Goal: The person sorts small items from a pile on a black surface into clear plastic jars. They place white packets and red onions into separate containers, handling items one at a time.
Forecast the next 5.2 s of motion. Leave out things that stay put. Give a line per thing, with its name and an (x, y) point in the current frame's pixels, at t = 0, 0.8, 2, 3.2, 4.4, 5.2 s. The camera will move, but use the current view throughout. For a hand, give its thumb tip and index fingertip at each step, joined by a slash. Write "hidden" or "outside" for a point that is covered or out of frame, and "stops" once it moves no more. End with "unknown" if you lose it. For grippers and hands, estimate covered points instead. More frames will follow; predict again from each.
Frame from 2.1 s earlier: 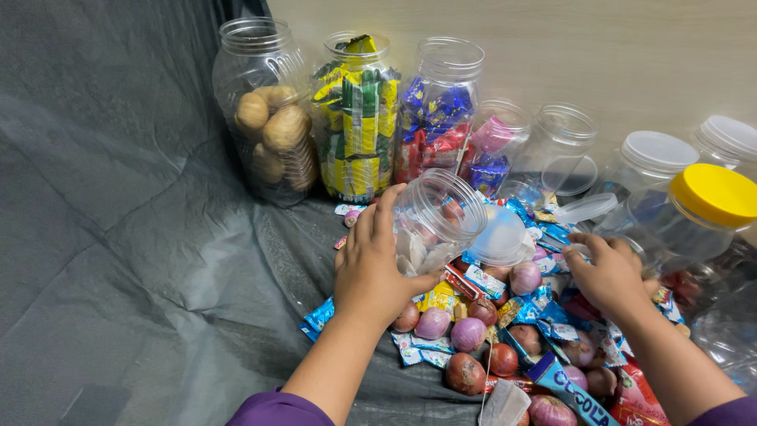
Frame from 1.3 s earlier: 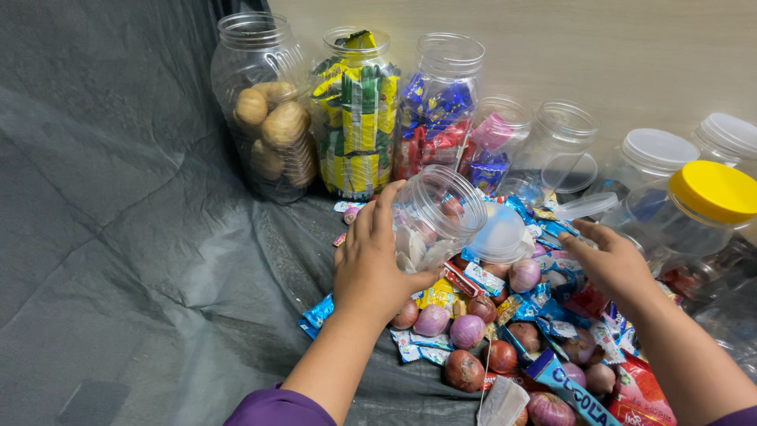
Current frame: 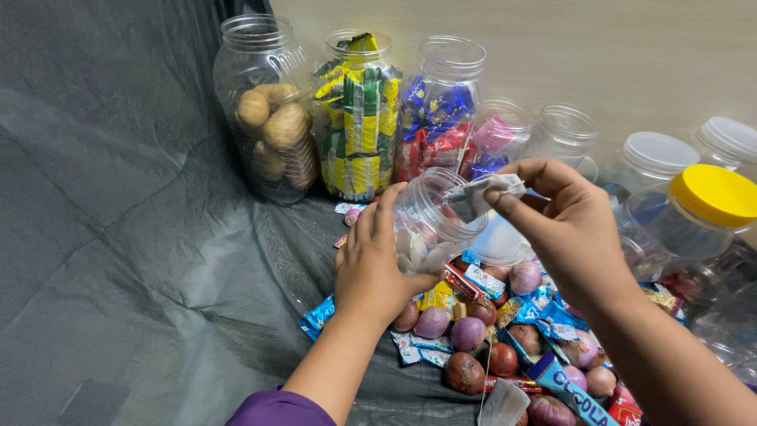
white tea bag: (483, 194) (416, 241) hidden hidden hidden hidden
right hand: (498, 197)/(499, 179) (481, 230)/(484, 186) (531, 262)/(521, 247) (519, 260)/(518, 245) (478, 208)/(475, 195) (604, 266)/(585, 240)

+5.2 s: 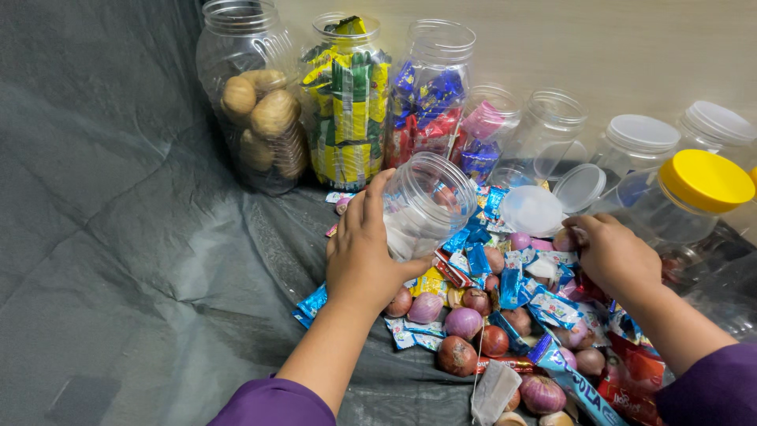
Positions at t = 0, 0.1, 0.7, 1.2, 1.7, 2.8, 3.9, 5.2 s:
clear plastic jar of tea bags: (423, 208) (424, 208) (424, 213) (418, 215) (415, 214) (419, 214) (418, 216) (349, 168)
white tea bag: hidden (583, 233) (534, 168) hidden hidden hidden hidden hidden
white tea bag: hidden hidden hidden hidden hidden (543, 254) (402, 235) hidden
left hand: (431, 264)/(386, 172) (431, 263)/(386, 171) (428, 270)/(386, 174) (420, 273)/(378, 177) (416, 271)/(376, 177) (418, 275)/(380, 176) (417, 277)/(379, 176) (377, 219)/(299, 142)
right hand: (588, 249)/(570, 225) (588, 247)/(572, 222) (548, 160)/(547, 141) (488, 207)/(505, 173) (434, 317)/(434, 275) (550, 251)/(558, 248) (461, 223)/(478, 183) (508, 233)/(521, 208)

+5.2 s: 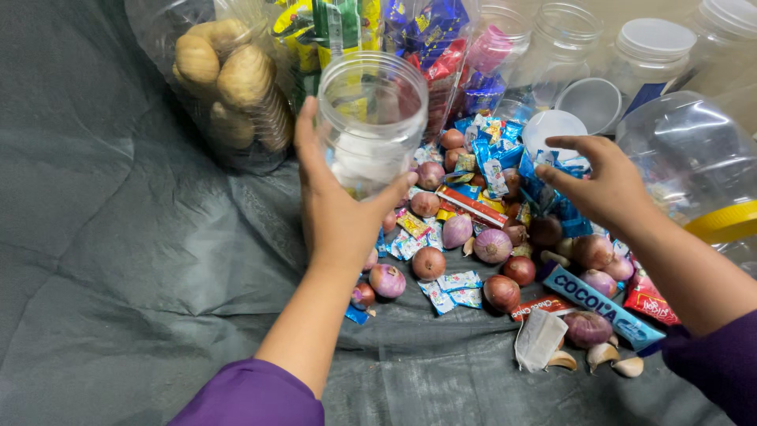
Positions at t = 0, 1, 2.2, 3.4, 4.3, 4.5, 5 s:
clear plastic jar of tea bags: (369, 128) (310, 155) (293, 158) stops
yellow snack packet: (485, 236) (485, 236) (485, 236) (485, 236) (541, 239) (550, 216) (574, 151)
left hand: (411, 182)/(308, 106) (349, 188)/(260, 139) (468, 267)/(420, 186) (438, 256)/(433, 191) (445, 257)/(437, 196) (440, 251)/(433, 197) (439, 253)/(430, 197)
right hand: (542, 172)/(552, 142) (438, 238)/(435, 216) (446, 243)/(439, 210) (495, 231)/(493, 207) (487, 230)/(475, 187) (502, 199)/(484, 180) (544, 138)/(529, 139)

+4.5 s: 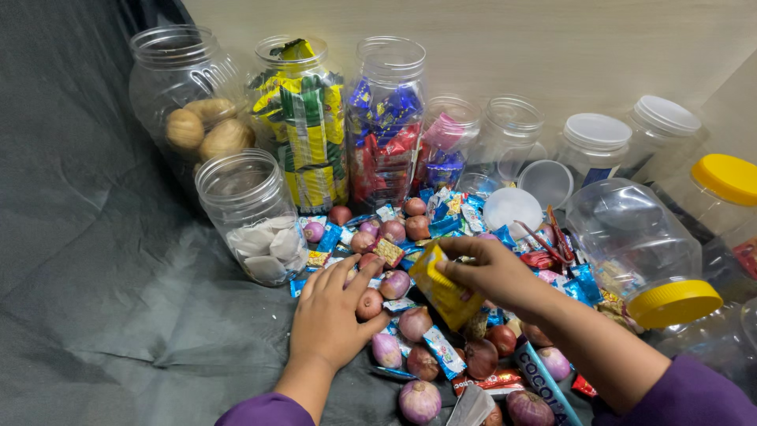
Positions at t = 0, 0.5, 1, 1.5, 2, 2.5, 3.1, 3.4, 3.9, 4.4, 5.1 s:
yellow snack packet: (446, 286) (475, 232) (472, 192) (515, 84) (492, 69) (463, 63) (438, 75) (444, 88) (440, 106) (433, 128) (439, 120)
right hand: (443, 266)/(432, 248) (482, 214)/(473, 213) (487, 190)/(480, 157) (496, 112)/(535, 55) (451, 134)/(486, 68) (436, 131)/(456, 64) (435, 135)/(425, 81) (440, 127)/(440, 81) (441, 140)/(446, 96) (424, 145)/(439, 124) (436, 219)/(439, 163)

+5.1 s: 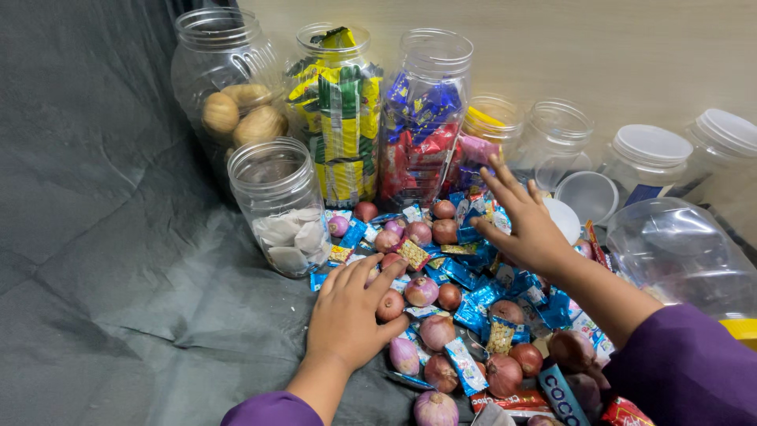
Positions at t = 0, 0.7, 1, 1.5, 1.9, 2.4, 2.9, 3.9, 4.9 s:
small clear tub with translucent lid: (557, 221) (557, 221) (557, 221) (557, 221) (557, 221) (557, 221) (557, 221) (557, 221) (482, 224)
right hand: (475, 226)/(483, 167) (471, 296)/(467, 265) (477, 285)/(476, 266) (515, 278)/(528, 247) (461, 329)/(456, 271) (523, 293)/(535, 239) (530, 314)/(537, 264) (506, 306)/(515, 262) (530, 271)/(519, 258)

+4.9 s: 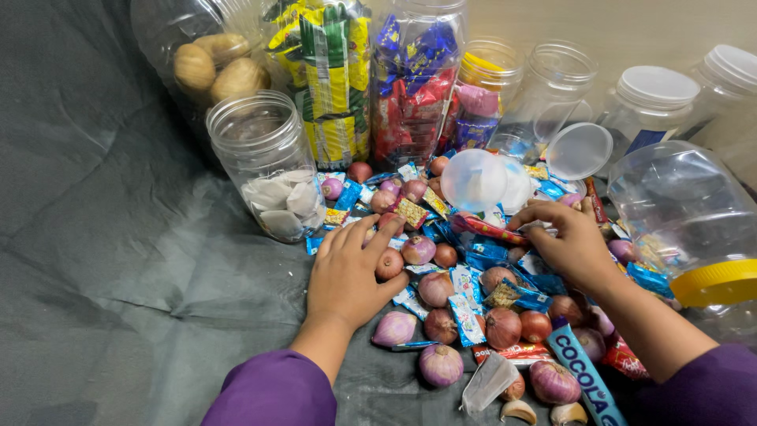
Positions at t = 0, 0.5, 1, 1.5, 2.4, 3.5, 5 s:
white tea bag: hidden hidden (542, 183) (563, 187) (556, 183) (555, 229) (407, 112)
left hand: (404, 273)/(399, 220) (403, 276)/(398, 222) (401, 276)/(393, 221) (403, 275)/(393, 220) (404, 275)/(397, 222) (405, 274)/(397, 223) (341, 139)/(318, 85)
right hand: (531, 229)/(520, 217) (541, 208)/(543, 180) (564, 171)/(548, 153) (586, 169)/(570, 156) (577, 175)/(579, 151) (549, 210)/(553, 188) (426, 109)/(422, 81)

